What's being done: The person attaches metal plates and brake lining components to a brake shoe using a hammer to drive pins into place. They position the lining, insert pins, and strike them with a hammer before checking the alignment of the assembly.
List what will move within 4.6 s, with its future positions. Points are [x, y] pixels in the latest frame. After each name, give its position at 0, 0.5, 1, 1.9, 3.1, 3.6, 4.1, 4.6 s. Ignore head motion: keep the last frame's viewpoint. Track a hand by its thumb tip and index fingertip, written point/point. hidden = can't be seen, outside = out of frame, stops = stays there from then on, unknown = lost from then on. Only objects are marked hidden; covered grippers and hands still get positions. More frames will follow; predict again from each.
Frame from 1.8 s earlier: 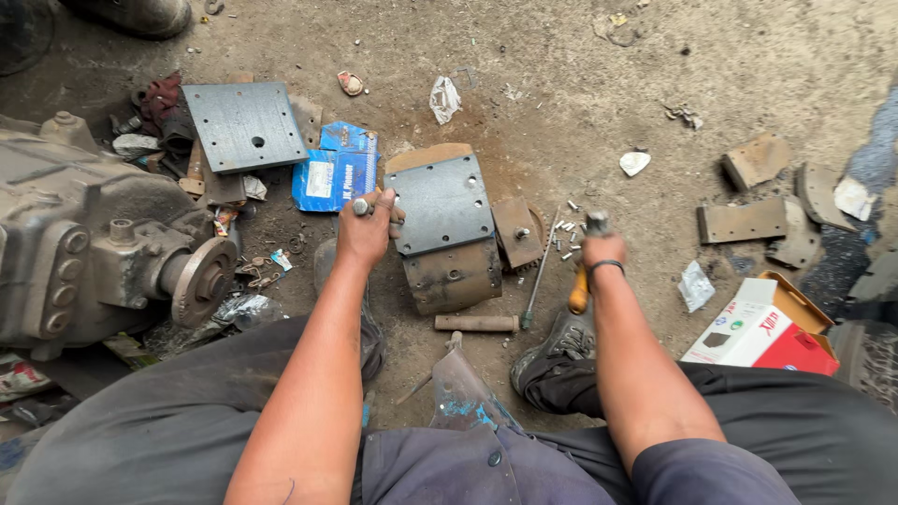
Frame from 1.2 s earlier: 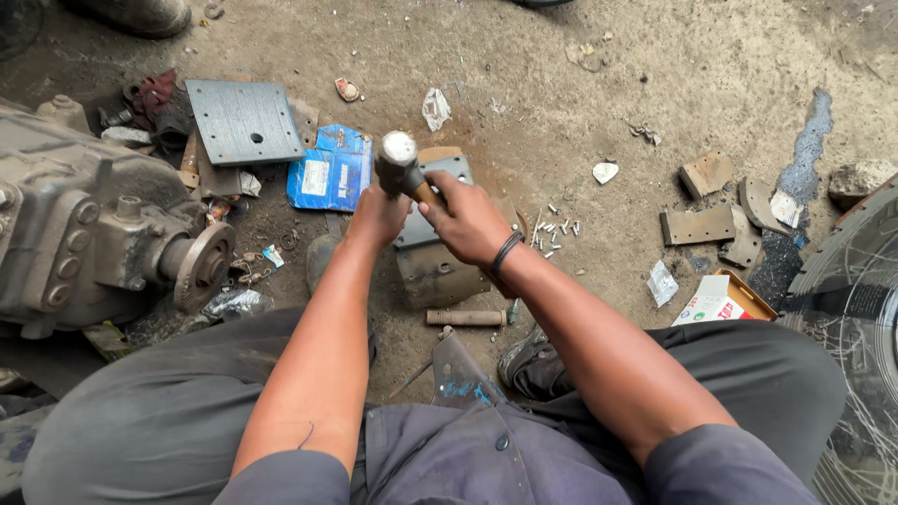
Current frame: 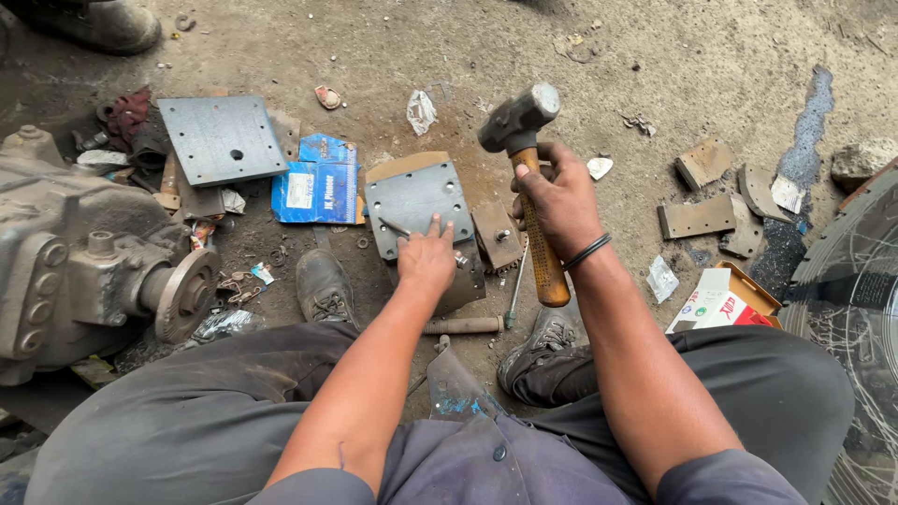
hammer with wooden handle: [530, 175] [501, 193] [451, 205] [478, 219] [409, 220] [414, 218] [407, 210] [391, 184]
brake shoe with grey lining: [422, 229] [423, 227] [424, 253] stops
steel punch: [410, 234] [409, 220] [349, 208] [370, 205] [371, 203] [381, 200] [381, 201] [375, 196]
left hand: [445, 255]/[445, 224] [448, 231]/[435, 233] [363, 183]/[379, 206] [390, 191]/[393, 209] stops
right hand: [518, 170]/[522, 151] [479, 194]/[495, 172] [431, 214]/[445, 186] [462, 233]/[478, 197] [397, 245]/[408, 191] [406, 243]/[415, 190] [410, 240]/[417, 195] [397, 219]/[401, 174]

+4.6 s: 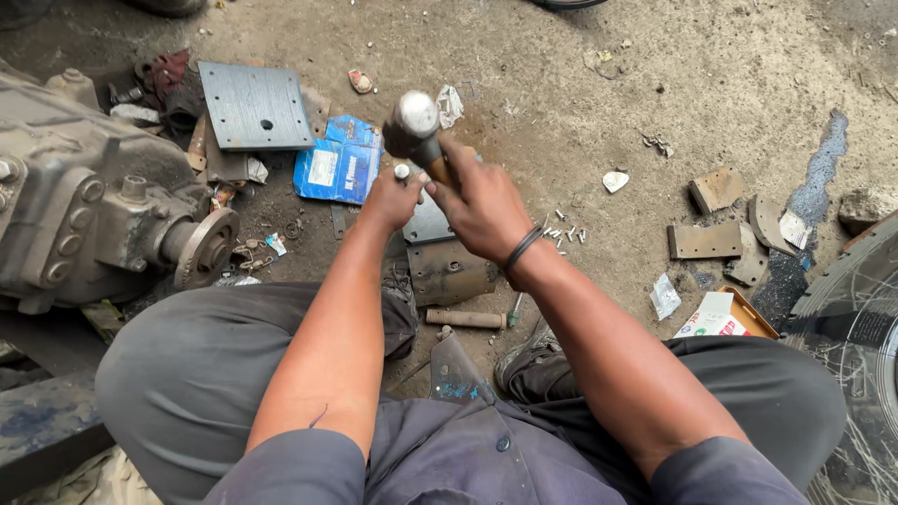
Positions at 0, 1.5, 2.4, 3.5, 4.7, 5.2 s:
hammer with wooden handle: [432, 157] [431, 140] [439, 142] [575, 277] [567, 299] [579, 269]
brake shoe with grey lining: [445, 237] [445, 237] [445, 237] [445, 237] [445, 237] [471, 215]
steel punch: [403, 175] [408, 179] [405, 180] [389, 140] hidden [542, 251]
left hand: [420, 179]/[418, 190] [420, 181]/[418, 190] [423, 181]/[415, 192] [416, 129]/[412, 154] [427, 241]/[408, 238] [458, 228]/[441, 230]
right hand: [434, 191]/[442, 150] [433, 179]/[446, 135] [438, 183]/[451, 145] [579, 262]/[576, 261] [559, 285]/[558, 277] [472, 249]/[490, 211]

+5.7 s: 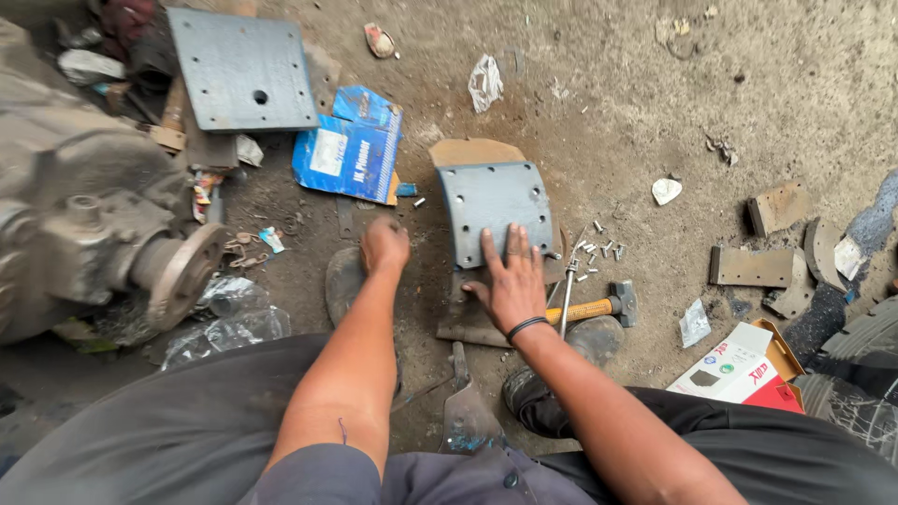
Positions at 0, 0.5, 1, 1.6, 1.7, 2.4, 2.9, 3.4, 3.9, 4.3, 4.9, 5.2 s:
brake shoe with grey lining: [494, 236] [475, 228] [477, 236] [477, 259] [477, 259] [476, 248] stops
small silver rivet: [418, 202] hidden hidden [453, 239] [448, 233] [442, 232] [442, 237] [440, 239] stops
left hand: [407, 227]/[402, 227] [412, 193]/[412, 197] [400, 221]/[393, 219] [426, 235]/[421, 242] [421, 229]/[417, 233] [431, 231]/[432, 229] [431, 234]/[433, 233] [431, 233]/[433, 234] [430, 234]/[433, 233] [430, 234]/[432, 233] stops
right hand: [466, 284]/[488, 227] [455, 287]/[460, 235] [456, 288]/[461, 238] [458, 254]/[461, 252] [451, 245]/[455, 247] [438, 235]/[448, 236] [439, 242]/[454, 232] [436, 244]/[450, 236] [439, 240]/[446, 235] [438, 248]/[445, 235] [594, 228]/[597, 233] [580, 302]/[582, 316]

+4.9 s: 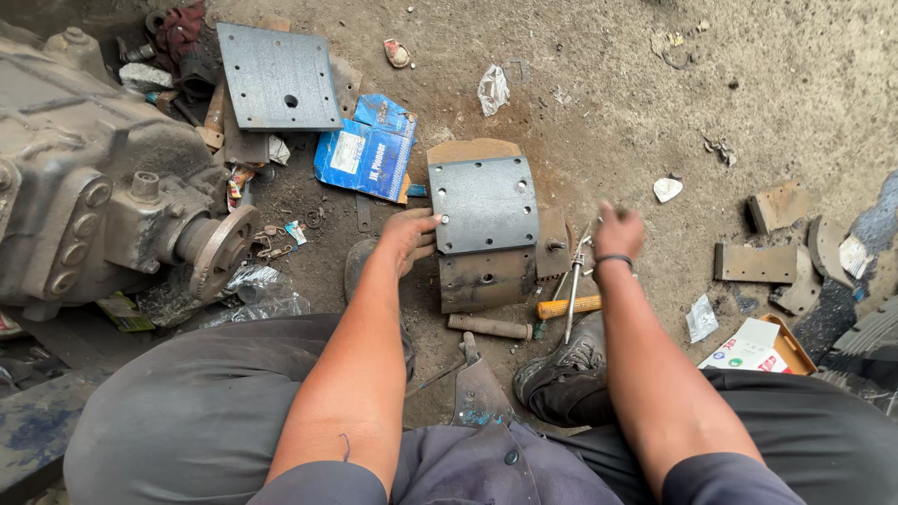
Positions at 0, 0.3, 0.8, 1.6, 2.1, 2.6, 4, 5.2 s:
hammer with wooden handle: [578, 304] [601, 304] [605, 307] [606, 308] [599, 307] [607, 314] [462, 206] [462, 221]
left hand: [439, 218]/[434, 213] [441, 217]/[434, 217] [434, 225]/[418, 216] [441, 231]/[432, 226] [439, 231]/[429, 230] [434, 242]/[412, 221] [451, 247]/[435, 236] [460, 247]/[439, 236]
right hand: [594, 210]/[597, 216] [582, 286]/[584, 300] [581, 296]/[586, 312] [578, 298]/[587, 316] [574, 297]/[590, 316] [591, 295]/[612, 314] [467, 236]/[473, 221] [472, 242]/[484, 233]

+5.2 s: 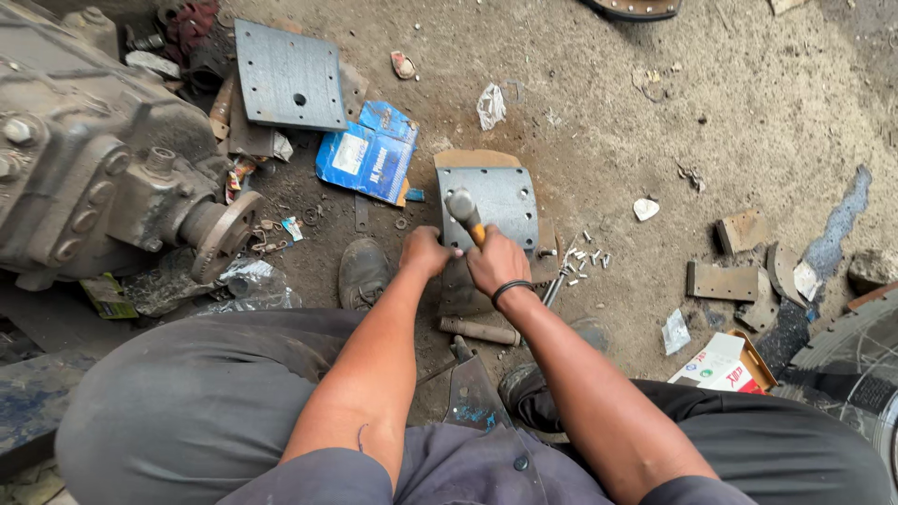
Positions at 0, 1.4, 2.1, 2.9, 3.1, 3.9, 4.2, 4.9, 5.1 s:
hammer with wooden handle: [470, 222] [577, 273] [601, 315] [601, 315] [601, 315] [585, 321] [597, 317] [492, 244] [514, 235]
brake shoe with grey lining: [485, 231] [461, 239] [441, 236] [454, 233] stops
steel punch: [557, 286] [557, 286] [559, 290] [612, 232] [524, 225] [454, 204] [454, 205] [444, 229] [439, 221]
left hand: [460, 254]/[440, 243] [437, 226]/[437, 228] [433, 226]/[426, 224] [492, 201]/[486, 201] [517, 187]/[507, 199] [453, 175]/[443, 199] [458, 189]/[444, 204] [455, 212]/[446, 219] [452, 214]/[444, 226]
right hand: [475, 246]/[486, 238] [565, 278]/[575, 282] [543, 304]/[546, 306] [585, 246]/[591, 241] [554, 229]/[558, 223] [573, 320]/[593, 327] [591, 308]/[606, 318] [491, 274]/[518, 256] [498, 271]/[526, 253]

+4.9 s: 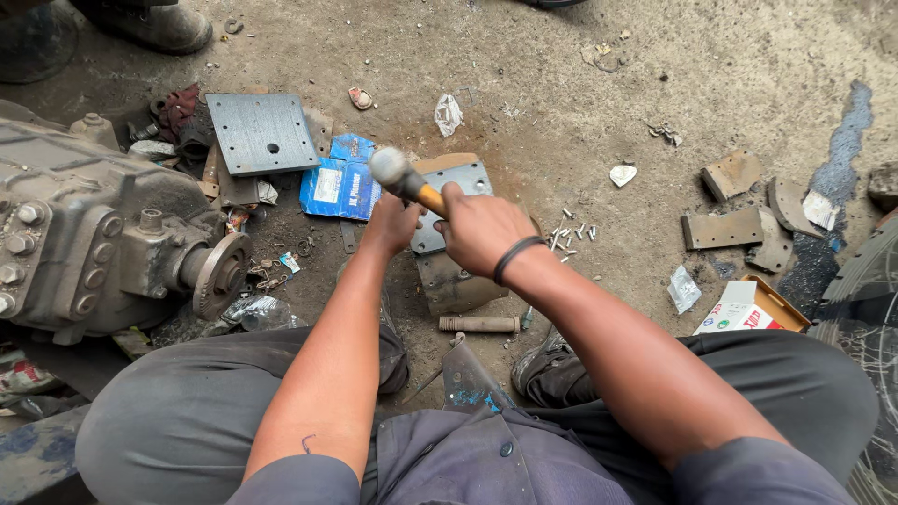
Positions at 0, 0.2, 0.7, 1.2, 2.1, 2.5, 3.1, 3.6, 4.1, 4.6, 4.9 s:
hammer with wooden handle: [418, 188] [426, 172] [424, 176] [445, 169] [586, 265] [562, 272] [561, 263] stops
steel punch: [408, 208] [402, 201] [400, 199] [405, 191] [386, 267] [393, 274] [371, 228] [371, 220] [372, 217] [409, 274] [387, 198]
left hand: [423, 198]/[420, 208] [421, 200]/[419, 214] [418, 202]/[416, 216] [422, 194]/[420, 207] [386, 242]/[385, 252] [398, 243]/[398, 248] [386, 212]/[392, 229] [388, 195]/[393, 216] [390, 196]/[393, 215] [385, 211]/[393, 231] [393, 189]/[399, 208]
right hand: [434, 219]/[455, 202] [434, 211]/[457, 194] [430, 216]/[450, 201] [456, 212]/[471, 193] [575, 276]/[588, 261] [540, 275]/[550, 272] [515, 241]/[525, 251] [502, 226]/[506, 240] [497, 202]/[490, 204] [500, 202]/[493, 204] [498, 205]/[496, 210]

